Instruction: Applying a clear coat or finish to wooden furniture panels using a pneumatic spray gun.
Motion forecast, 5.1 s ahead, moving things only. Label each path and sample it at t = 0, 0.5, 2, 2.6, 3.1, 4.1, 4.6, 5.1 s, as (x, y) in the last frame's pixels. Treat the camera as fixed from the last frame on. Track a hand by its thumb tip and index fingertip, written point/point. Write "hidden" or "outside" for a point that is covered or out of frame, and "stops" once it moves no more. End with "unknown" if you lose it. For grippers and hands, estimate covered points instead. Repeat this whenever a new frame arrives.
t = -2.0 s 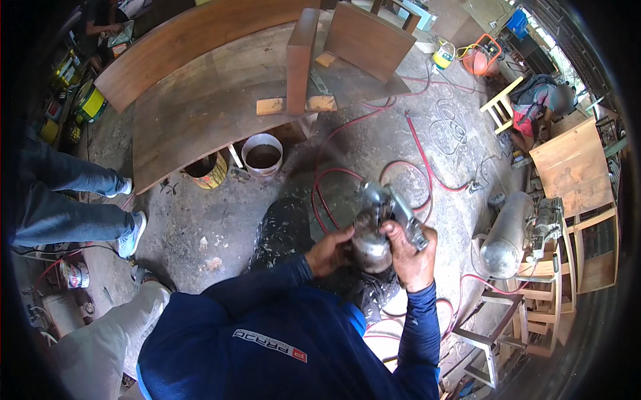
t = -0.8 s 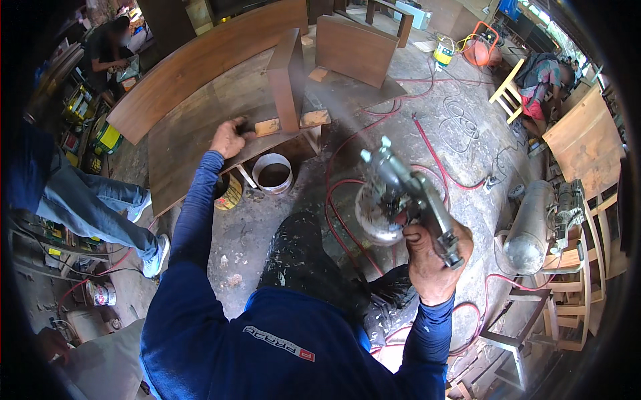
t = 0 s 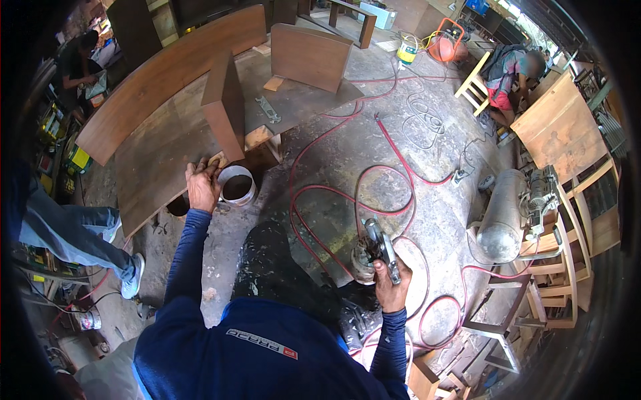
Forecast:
metal spray gun with cup: (374, 252) (377, 265) (371, 262) (359, 262) (355, 256) (344, 248) (346, 252) (340, 243)
thick brown wooden panel: (224, 102) (241, 91) (231, 103) (191, 110) (202, 107) (187, 108) (177, 122) (179, 138)
light wooden support strip: (248, 143) (263, 132) (230, 151) (197, 153) (202, 163) (189, 154) (168, 168) hidden
left hand: (217, 171)/(216, 161) (278, 142)/(273, 135) (219, 156)/(224, 161) (158, 146)/(164, 145) (172, 133)/(176, 135) (210, 151)/(187, 153) (174, 180)/(167, 163) (176, 178)/(170, 173)
right hand: (371, 263)/(383, 253) (381, 275)/(384, 270) (376, 275)/(380, 269) (361, 276)/(368, 265) (359, 269)/(365, 258) (349, 261)/(355, 249) (350, 264)/(357, 248) (340, 250)/(345, 240)

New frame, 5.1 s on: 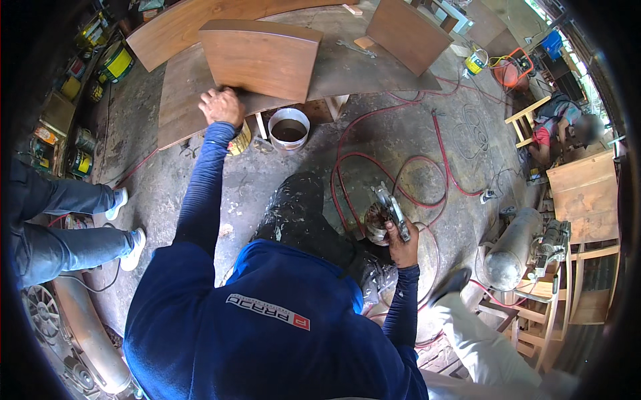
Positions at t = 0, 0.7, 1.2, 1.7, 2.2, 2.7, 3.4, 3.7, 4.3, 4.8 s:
metal spray gun with cup: (386, 215) (388, 215) (418, 189) (372, 188) (413, 185) (421, 188) (391, 200) (358, 198) (364, 193) (353, 193)
thick brown wooden panel: (262, 60) (337, 47) stops
left hand: (235, 102)/(228, 95) (321, 94)/(302, 83) (362, 178)/(345, 156) (339, 194)/(355, 201) (379, 181)/(386, 192) (387, 181)/(394, 193) (351, 200)/(362, 202) (325, 208)/(338, 204) (328, 204)/(343, 203) (320, 208)/(332, 203)
right hand: (385, 222)/(390, 214) (385, 213)/(398, 204) (426, 180)/(420, 187) (385, 184)/(392, 182) (429, 168)/(422, 172) (437, 175)/(430, 180) (403, 197)/(396, 203) (365, 215)/(370, 207) (372, 209)/(377, 210) (374, 211)/(373, 209)

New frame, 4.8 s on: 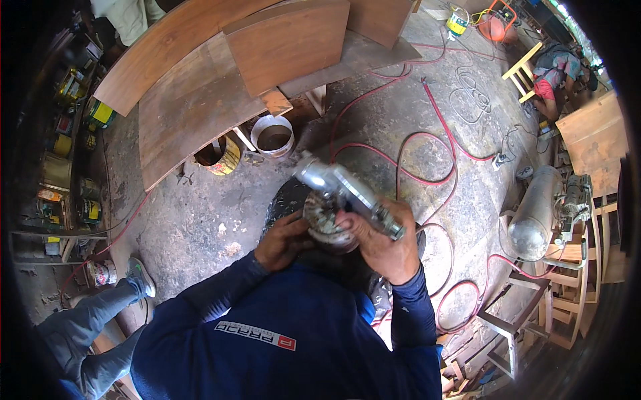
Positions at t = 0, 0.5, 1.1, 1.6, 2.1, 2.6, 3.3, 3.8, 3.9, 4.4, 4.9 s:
metal spray gun with cup: (334, 198) (368, 189) (403, 189) (444, 169) (421, 155) (329, 156) (444, 139) (427, 157) (423, 157) (374, 178) (402, 172)
left hand: (305, 219)/(321, 209) (333, 206)/(347, 201) (358, 200)/(370, 197) (387, 169)/(396, 172) (367, 162)/(376, 161) (292, 187)/(312, 171) (407, 145)/(411, 155) (389, 165)/(396, 174) (386, 166)/(394, 175) (334, 194)/(346, 189) (364, 177)/(373, 183)
right hand: (351, 219)/(351, 216) (377, 206)/(382, 202) (408, 206)/(410, 207) (458, 175)/(449, 181) (441, 162)/(430, 168) (351, 180)/(352, 164) (476, 119)/(463, 124) (455, 142)/(444, 146) (454, 144)/(441, 148) (387, 186)/(391, 183) (412, 159)/(409, 164)

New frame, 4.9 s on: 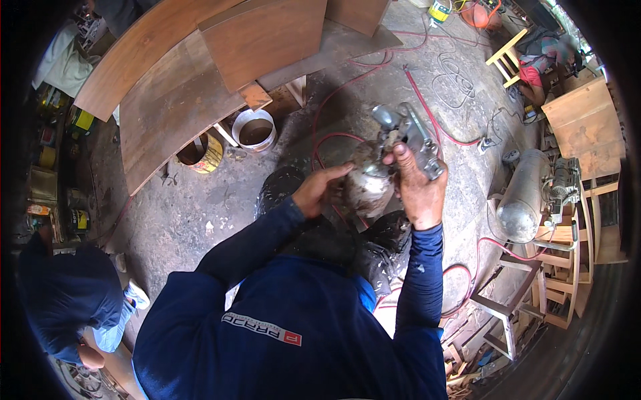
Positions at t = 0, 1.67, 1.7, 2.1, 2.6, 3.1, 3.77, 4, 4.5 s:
metal spray gun with cup: (386, 160) (376, 188) (371, 188) (419, 172) (416, 152) (315, 166) (404, 170) (418, 206) (402, 206)
left hand: (347, 166)/(357, 172) (333, 202)/(343, 194) (332, 203)/(342, 194) (371, 177)/(381, 175) (365, 149)/(376, 146) (284, 192)/(300, 172) (351, 161)/(347, 145) (269, 103)/(248, 88) (255, 108)/(244, 102)
right hand: (396, 146)/(392, 151) (381, 201)/(383, 199) (380, 205)/(384, 200) (435, 175)/(425, 182) (441, 153)/(428, 162) (338, 184)/(333, 177) (417, 167)/(417, 173) (432, 209)/(427, 203) (407, 205)/(409, 207)

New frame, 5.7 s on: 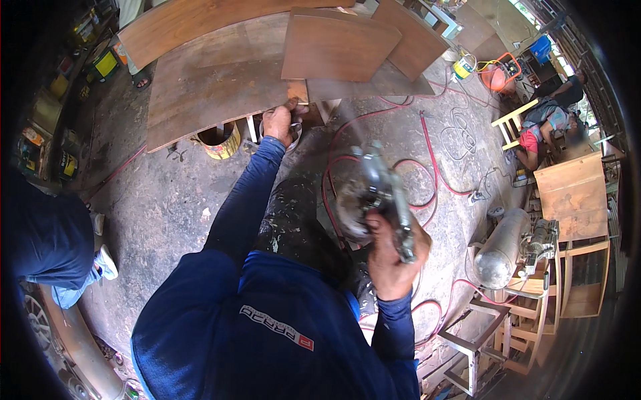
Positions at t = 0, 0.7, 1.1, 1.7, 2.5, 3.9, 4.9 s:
metal spray gun with cup: (373, 198) (371, 200) (362, 193) (377, 188) (420, 222) (415, 211) (415, 211)
thick brown wooden panel: (337, 47) (335, 47) (334, 48) (338, 50) (313, 56) (341, 43) (309, 45)
light wooden support strip: (297, 92) (296, 94) (296, 92) (299, 92) hidden (293, 71) (332, 60)
left hand: (294, 99)/(297, 101) (295, 100)/(297, 100) (297, 100)/(299, 101) (293, 100)/(294, 101) (284, 86)/(267, 81) (284, 84)/(279, 77) (278, 47)/(286, 42)
right hand: (370, 217)/(388, 201) (368, 210)/(379, 198) (363, 204)/(373, 193) (377, 194)/(385, 191) (428, 211)/(426, 216) (374, 97)/(374, 73) (335, 71)/(335, 64)

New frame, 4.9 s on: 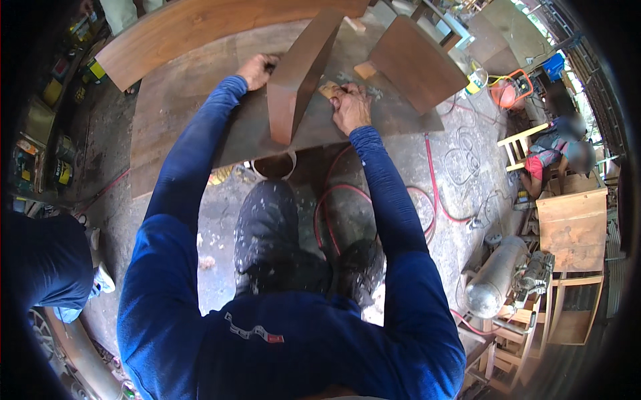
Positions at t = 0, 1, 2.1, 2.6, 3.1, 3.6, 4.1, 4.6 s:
metal spray gun with cup: (408, 252) (408, 252) (416, 254) (384, 230) (350, 244) (430, 259) (368, 259) (393, 263)
thick brown wooden panel: (302, 76) (319, 91) (322, 87) (323, 100) stops
light wooden support strip: (330, 92) (352, 121) hidden (351, 131) stops
left hand: (271, 70)/(281, 63) (364, 136)/(344, 120) (356, 128)/(348, 105) (354, 227)/(366, 226) (319, 246)/(335, 238) (348, 168)/(343, 137) (332, 218)/(325, 194) (218, 170)/(190, 151)
right hand: (334, 101)/(335, 92) (413, 279)/(423, 271) (433, 249)/(420, 251) (401, 250)/(395, 247) (372, 271)/(371, 261) (444, 264)/(432, 260) (374, 286)/(372, 274) (399, 285)/(401, 269)

